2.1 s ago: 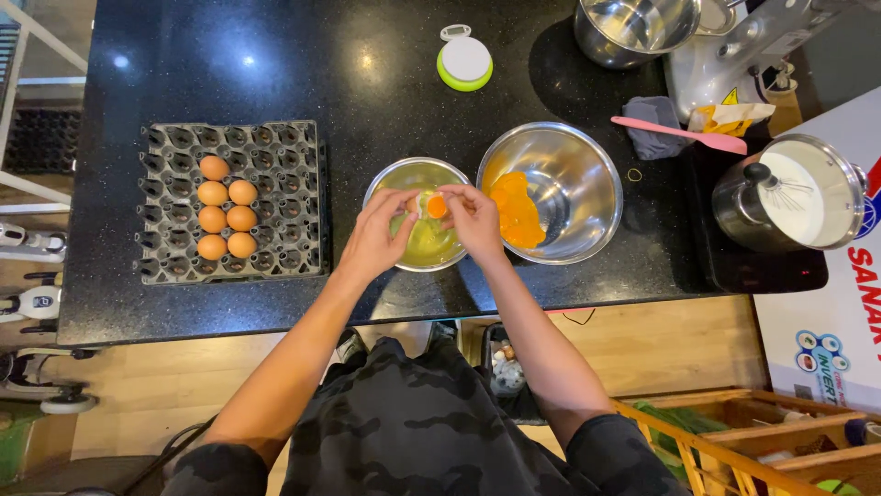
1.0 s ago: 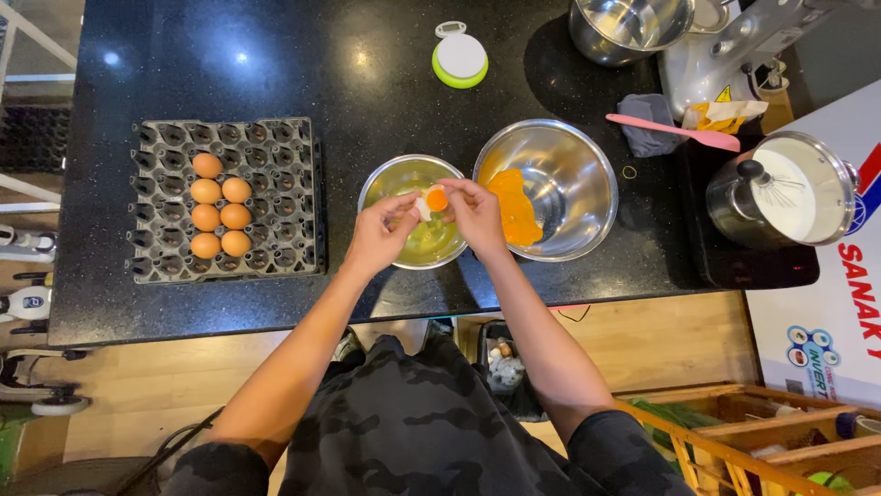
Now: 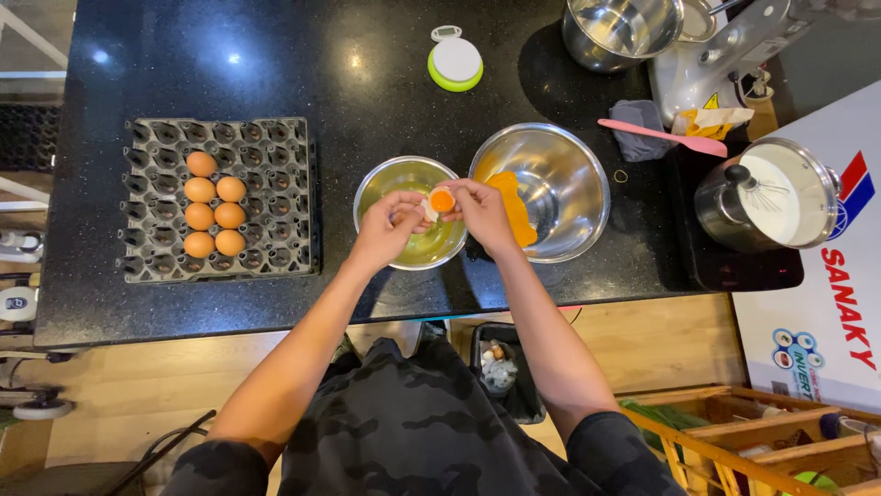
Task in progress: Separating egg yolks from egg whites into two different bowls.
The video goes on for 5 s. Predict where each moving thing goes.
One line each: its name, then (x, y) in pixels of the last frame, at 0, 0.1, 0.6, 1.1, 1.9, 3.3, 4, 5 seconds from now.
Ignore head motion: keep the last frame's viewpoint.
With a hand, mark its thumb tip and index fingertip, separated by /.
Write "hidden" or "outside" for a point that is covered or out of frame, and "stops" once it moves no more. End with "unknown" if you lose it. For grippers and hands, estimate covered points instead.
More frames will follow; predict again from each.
cracked brown eggshell: (436, 203) (434, 205) (439, 198) (439, 204) (593, 265) hidden hidden hidden
brown egg: (201, 164) (201, 164) (201, 164) (201, 164) (201, 164) (391, 227) (417, 217) (418, 203)
left hand: (422, 211)/(425, 200) (420, 210)/(423, 201) (409, 211)/(411, 203) (432, 206)/(432, 192) (499, 212)/(498, 174) (411, 226)/(401, 210) (414, 229)/(413, 204) (404, 216)/(405, 196)
right hand: (455, 188)/(439, 187) (450, 189)/(434, 188) (461, 182)/(444, 184) (513, 185)/(517, 178) (607, 258)/(592, 245) (451, 242)/(451, 213) (421, 229)/(426, 207) (438, 202)/(435, 186)

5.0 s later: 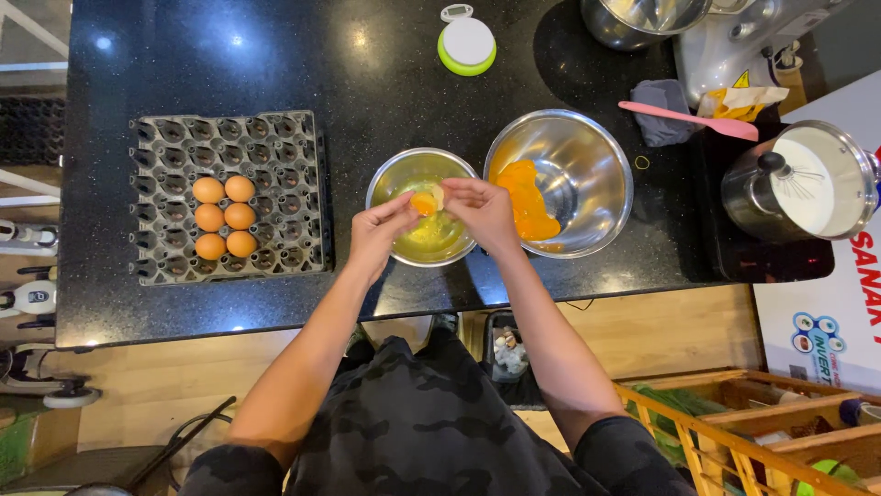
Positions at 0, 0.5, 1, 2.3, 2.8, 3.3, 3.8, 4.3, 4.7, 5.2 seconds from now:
right hand: (447, 199)/(443, 182) (471, 194)/(461, 178) (444, 221)/(442, 195) (445, 211)/(446, 183) (447, 212)/(446, 186) (448, 212)/(444, 185) (448, 209)/(448, 183) (435, 211)/(436, 182) (446, 211)/(447, 184) (445, 215)/(444, 188)

